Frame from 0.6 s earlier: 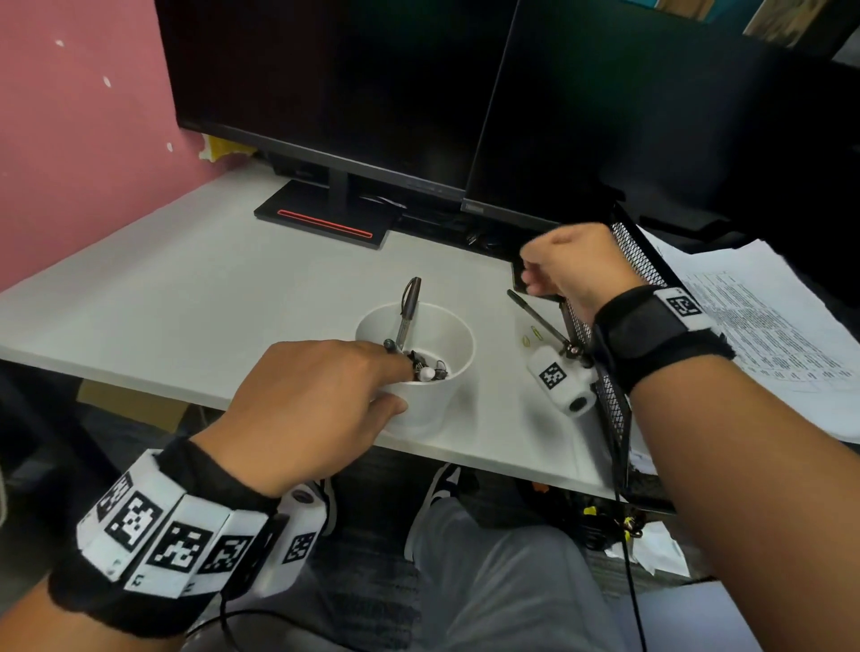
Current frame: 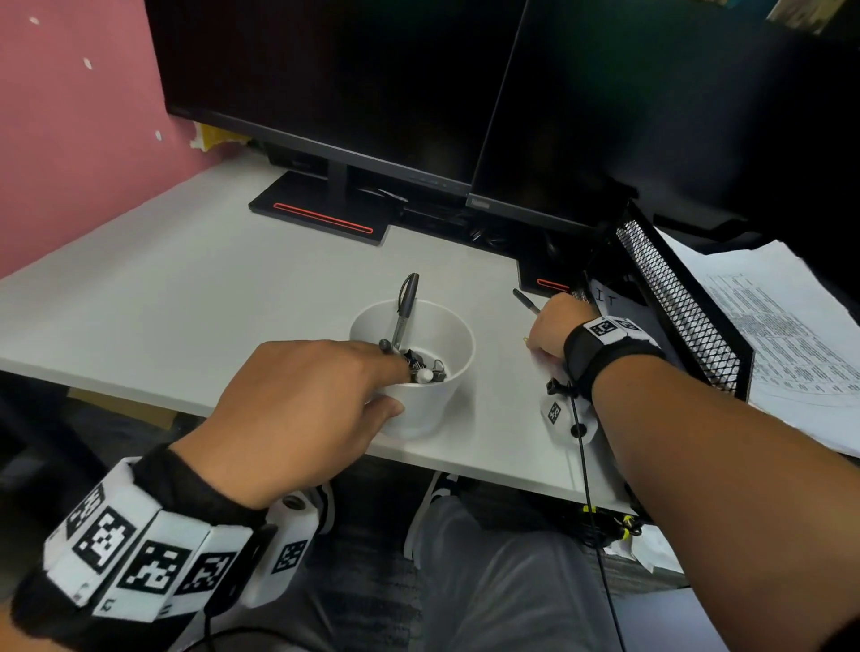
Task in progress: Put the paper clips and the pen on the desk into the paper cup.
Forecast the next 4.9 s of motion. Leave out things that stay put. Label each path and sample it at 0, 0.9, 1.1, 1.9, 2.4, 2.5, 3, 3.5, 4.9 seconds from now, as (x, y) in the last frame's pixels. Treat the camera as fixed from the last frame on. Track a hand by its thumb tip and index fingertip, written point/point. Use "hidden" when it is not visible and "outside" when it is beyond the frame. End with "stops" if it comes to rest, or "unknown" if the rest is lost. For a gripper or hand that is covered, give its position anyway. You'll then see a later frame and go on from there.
white paper cup: (415, 366) (431, 366) (430, 368) (453, 380) (467, 375) (463, 375) (440, 362) (452, 370) (500, 323)
thin black pen: (527, 302) (527, 302) (527, 302) (527, 302) (527, 302) (527, 302) (530, 304) (496, 301) (530, 271)
left hand: (398, 402)/(390, 391) (412, 404)/(403, 393) (410, 405)/(401, 393) (433, 414)/(426, 402) (445, 413)/(437, 403) (443, 411)/(439, 397) (420, 397)/(421, 379) (435, 402)/(446, 378) (483, 328)/(485, 321)
right hand: (520, 329)/(542, 332) (549, 335)/(553, 339) (538, 339)/(552, 340) (495, 296)/(510, 289) (557, 201)/(540, 208) (568, 200)/(558, 206) (550, 322)/(559, 325) (524, 308)/(520, 318) (565, 300)/(586, 247)

